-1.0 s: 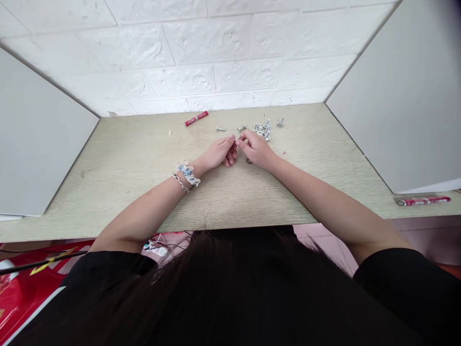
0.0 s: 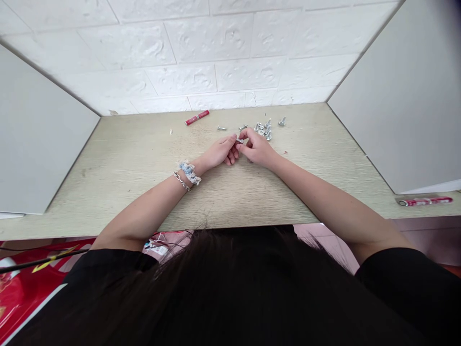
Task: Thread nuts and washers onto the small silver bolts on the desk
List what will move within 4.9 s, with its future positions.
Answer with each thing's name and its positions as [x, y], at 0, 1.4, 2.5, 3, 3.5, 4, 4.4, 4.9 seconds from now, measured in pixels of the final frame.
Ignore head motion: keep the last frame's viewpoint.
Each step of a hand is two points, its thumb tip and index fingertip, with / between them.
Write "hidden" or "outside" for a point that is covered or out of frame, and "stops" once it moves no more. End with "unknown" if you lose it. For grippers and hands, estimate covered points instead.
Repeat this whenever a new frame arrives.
left hand: [236, 133]/[238, 150] [236, 129]/[238, 148] [236, 132]/[238, 150] [236, 132]/[239, 149] [236, 132]/[238, 151] [239, 135]/[239, 150] [242, 139]/[239, 152] [240, 144]/[239, 151]
right hand: [236, 146]/[240, 142] [236, 134]/[243, 146] [237, 147]/[241, 144] [236, 133]/[242, 148] [234, 143]/[242, 145] [234, 148]/[239, 144] [237, 147]/[237, 146] [240, 147]/[235, 146]

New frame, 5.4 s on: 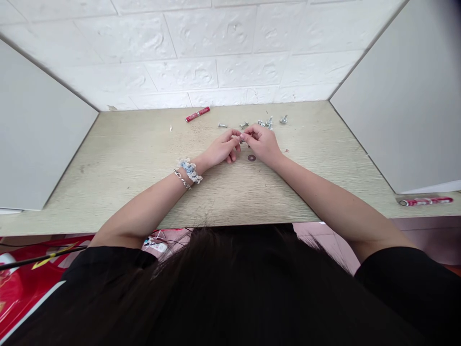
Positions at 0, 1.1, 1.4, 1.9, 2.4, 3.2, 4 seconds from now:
left hand: [240, 137]/[243, 140] [236, 134]/[239, 133] stops
right hand: [239, 136]/[243, 139] [243, 119]/[247, 141] [240, 121]/[245, 140] [236, 129]/[244, 137] [237, 139]/[243, 134] [238, 124]/[241, 140] [238, 130]/[242, 140]

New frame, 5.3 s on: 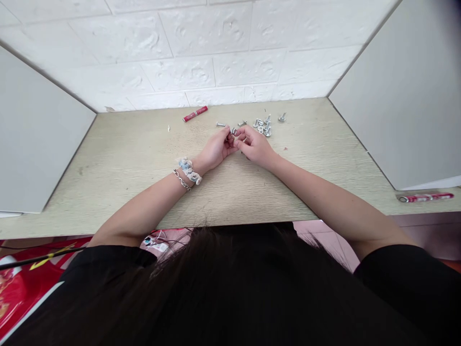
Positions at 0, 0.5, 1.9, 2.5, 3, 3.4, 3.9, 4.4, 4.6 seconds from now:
left hand: [228, 121]/[230, 138] [239, 130]/[246, 138] [240, 127]/[244, 137] [228, 119]/[231, 129] [233, 128]/[234, 137] [234, 130]/[235, 139] stops
right hand: [231, 143]/[234, 139] [235, 147]/[238, 139] [232, 141]/[237, 140] [241, 132]/[246, 132] [234, 132]/[243, 134] [238, 125]/[245, 132] [237, 128]/[243, 133] stops

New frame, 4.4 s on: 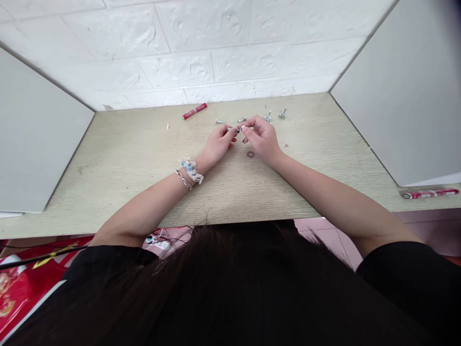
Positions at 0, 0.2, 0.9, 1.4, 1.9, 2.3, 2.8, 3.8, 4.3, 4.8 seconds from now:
left hand: [235, 128]/[234, 135] [236, 128]/[235, 134] [233, 134]/[240, 129] [240, 145]/[242, 117] [240, 146]/[242, 117] [240, 145]/[245, 130] [239, 145]/[245, 143] [241, 143]/[243, 139] [241, 138]/[243, 133] [241, 136]/[243, 134]
right hand: [237, 125]/[242, 130] [238, 126]/[242, 131] [233, 133]/[240, 136] [234, 139]/[238, 140] [232, 143]/[235, 145] [234, 140]/[236, 142] [231, 137]/[234, 142] [239, 125]/[240, 133] [240, 124]/[242, 129] [237, 128]/[240, 129]

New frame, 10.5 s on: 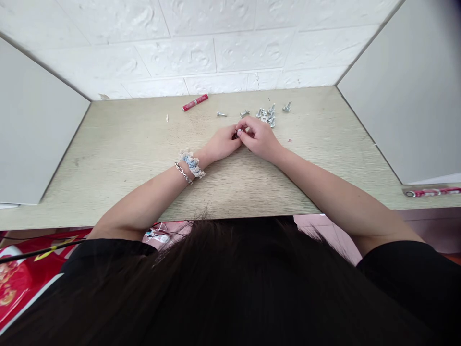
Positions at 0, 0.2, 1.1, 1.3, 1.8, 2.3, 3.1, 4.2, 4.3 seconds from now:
right hand: [239, 134]/[236, 133] [238, 134]/[236, 133] [240, 126]/[238, 127] [240, 129]/[237, 128] [241, 128]/[237, 126] [241, 124]/[239, 127] [241, 125]/[232, 123] stops

